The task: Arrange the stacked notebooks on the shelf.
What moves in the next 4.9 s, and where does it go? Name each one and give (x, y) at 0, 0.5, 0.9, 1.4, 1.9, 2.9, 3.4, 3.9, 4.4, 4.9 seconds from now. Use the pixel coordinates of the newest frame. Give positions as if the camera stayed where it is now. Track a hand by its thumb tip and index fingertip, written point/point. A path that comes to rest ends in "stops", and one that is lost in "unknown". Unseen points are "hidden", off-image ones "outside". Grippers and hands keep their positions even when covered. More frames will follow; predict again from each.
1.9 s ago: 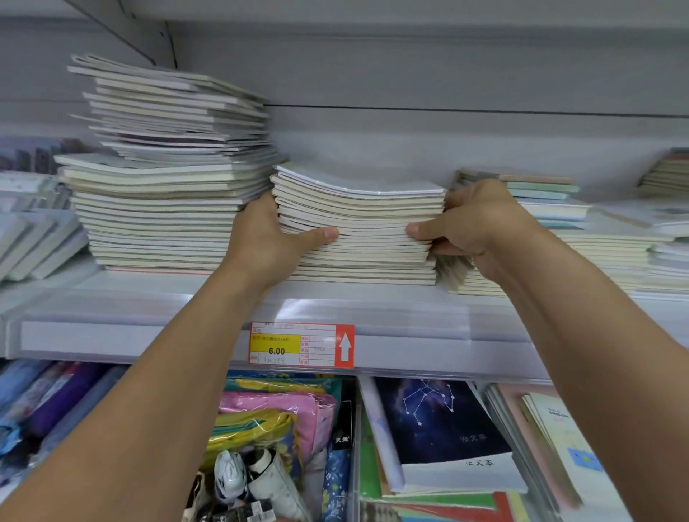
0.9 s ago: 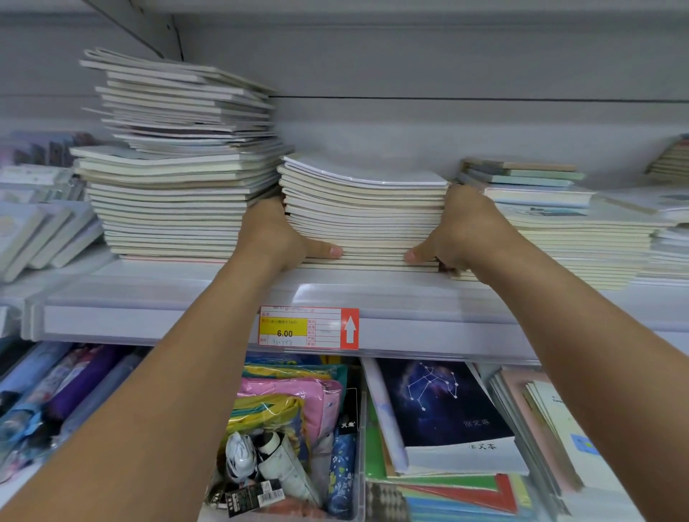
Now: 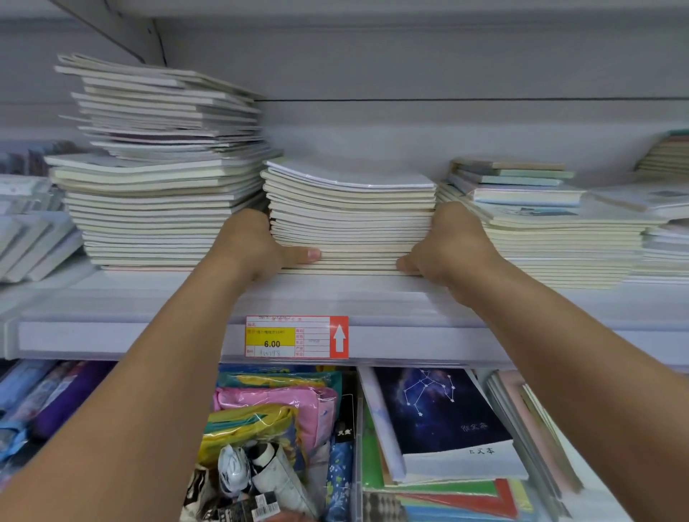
left hand: (323, 250)/(285, 248) (321, 249)/(301, 237) (321, 230)/(311, 219) (325, 226)/(311, 212) (343, 197)/(299, 176) (335, 205)/(271, 146) (332, 197)/(279, 154) (338, 181)/(306, 143) (362, 193)/(296, 139) (340, 266)/(328, 159)
right hand: (401, 257)/(415, 240) (393, 237)/(415, 237) (404, 215)/(422, 231) (413, 224)/(411, 230) (435, 151)/(397, 186) (390, 213)/(395, 202) (390, 190)/(393, 204) (393, 163)/(432, 151) (398, 140)/(435, 151) (371, 248)/(371, 265)

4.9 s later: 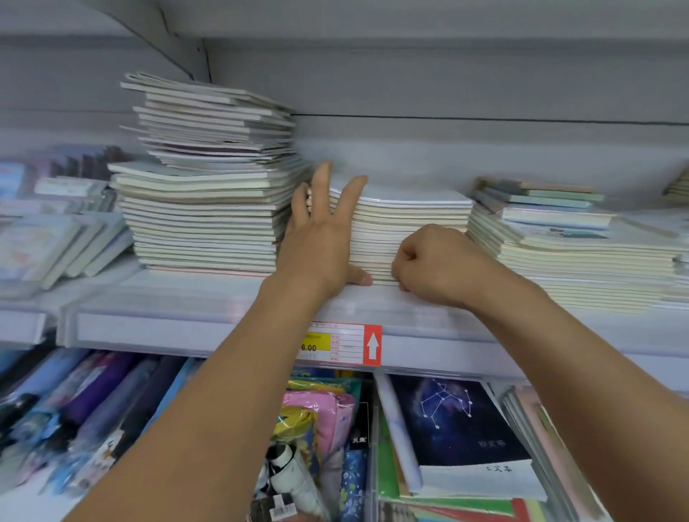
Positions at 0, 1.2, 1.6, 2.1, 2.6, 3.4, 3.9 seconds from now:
stack of wide white notebooks: (388, 230) (370, 232) stops
stack of large notebooks with red bottom edge: (207, 219) (213, 224) (211, 223) (213, 226) (213, 224) (221, 224) (232, 225)
left hand: (370, 276)/(364, 174) (87, 164)/(131, 184) (97, 166)/(152, 190) (66, 161)/(156, 177) (84, 131)/(106, 148) (146, 151)/(107, 166) (189, 163)/(109, 131)
right hand: (402, 261)/(400, 276) (276, 157)/(272, 189) (270, 157)/(250, 191) (263, 160)/(267, 192) (270, 137)/(246, 174) (228, 181)/(274, 172) (258, 188)/(257, 181)

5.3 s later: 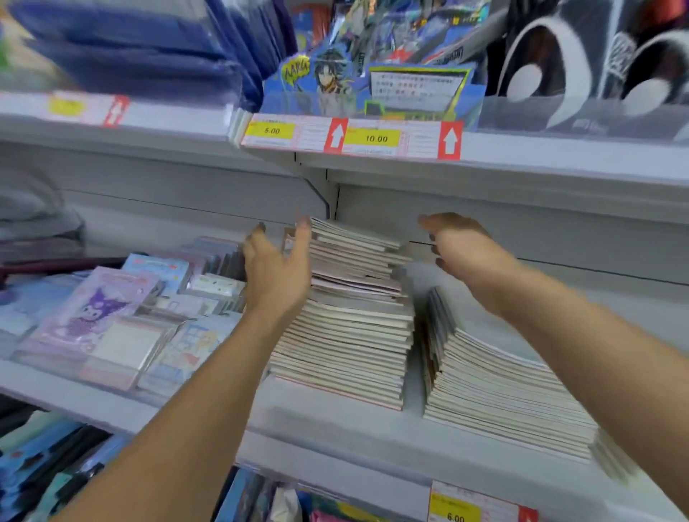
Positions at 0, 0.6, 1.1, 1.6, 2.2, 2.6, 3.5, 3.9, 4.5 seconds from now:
stack of small white notebooks: (353, 260) (363, 263) (367, 265) (368, 262) (361, 262) stops
left hand: (300, 217)/(254, 225) (293, 208)/(284, 237) (298, 204)/(295, 232) (294, 197)/(311, 246) (305, 195)/(299, 227) (351, 276)/(334, 266) (328, 281)/(312, 272) (332, 278)/(316, 268) (333, 285)/(309, 272)
right hand: (420, 217)/(425, 223) (433, 217)/(388, 245) (451, 215)/(398, 247) (431, 208)/(395, 246) (424, 211)/(386, 239) (393, 279)/(393, 291) (368, 284)/(387, 292) (371, 281)/(402, 293) (368, 290)/(386, 282)

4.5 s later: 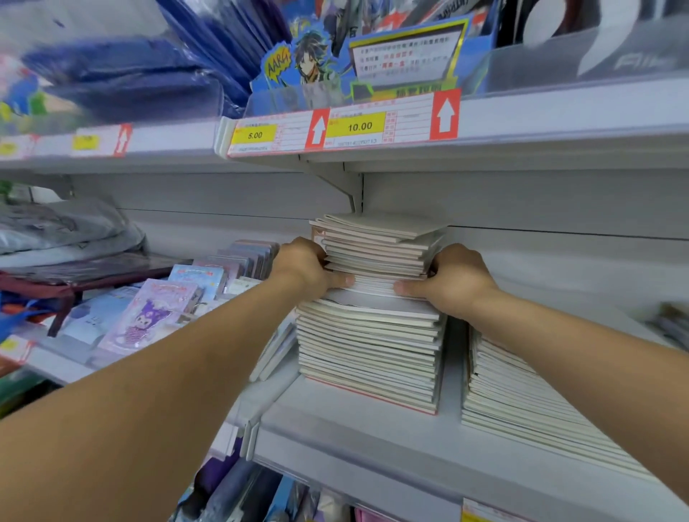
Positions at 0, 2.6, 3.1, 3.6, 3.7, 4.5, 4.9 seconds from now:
stack of small white notebooks: (378, 254) (399, 256) (394, 257) (385, 255) stops
left hand: (355, 282)/(332, 270) (319, 188)/(308, 216) (303, 193)/(310, 221) (308, 187)/(310, 236) (310, 183)/(306, 228) (362, 295)/(333, 267) (365, 284)/(336, 264)

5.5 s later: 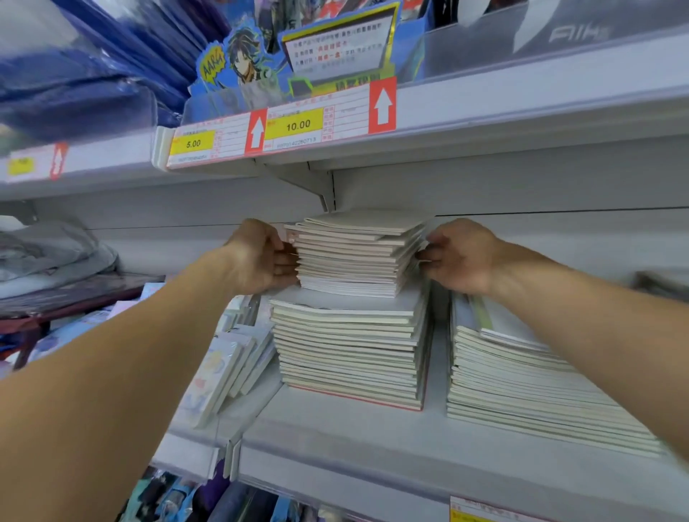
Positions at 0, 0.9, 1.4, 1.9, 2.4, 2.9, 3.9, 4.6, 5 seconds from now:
left hand: (284, 249)/(307, 251) (282, 184)/(349, 237) (265, 185)/(341, 223) (264, 184)/(334, 217) (273, 202)/(303, 210) (315, 190)/(303, 211) (308, 203)/(291, 233) (364, 280)/(324, 258) (377, 271)/(328, 251)
right hand: (423, 245)/(419, 243) (423, 186)/(388, 225) (430, 175)/(388, 213) (434, 165)/(424, 215) (403, 151)/(370, 197) (418, 175)/(389, 217) (425, 177)/(372, 211) (367, 272)/(391, 280) (374, 264)/(404, 288)

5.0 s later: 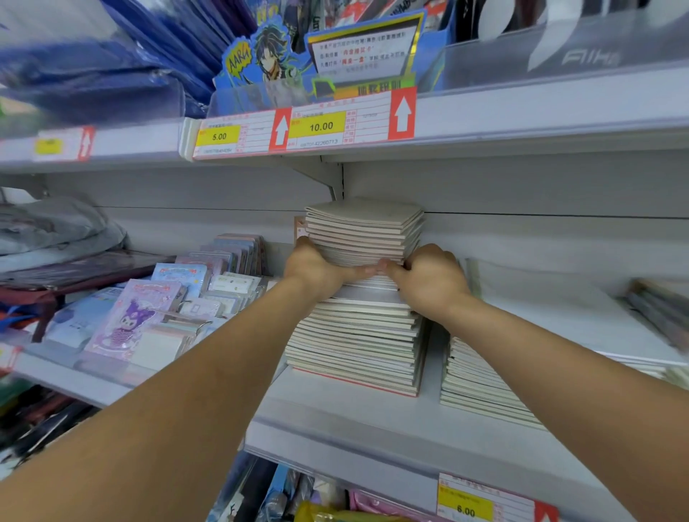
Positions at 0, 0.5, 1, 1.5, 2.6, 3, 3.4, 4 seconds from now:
left hand: (383, 265)/(336, 242) (384, 246)/(314, 240) (397, 259)/(299, 218) (377, 281)/(314, 228) (382, 278)/(298, 214) (398, 278)/(303, 202) (380, 220)/(301, 208) (381, 226)/(301, 208)
right hand: (380, 257)/(408, 282) (398, 257)/(415, 269) (393, 280)/(383, 268) (411, 279)/(389, 264) (382, 286)/(406, 254) (370, 260)/(395, 255) (384, 217)/(417, 206) (380, 219)/(382, 202)

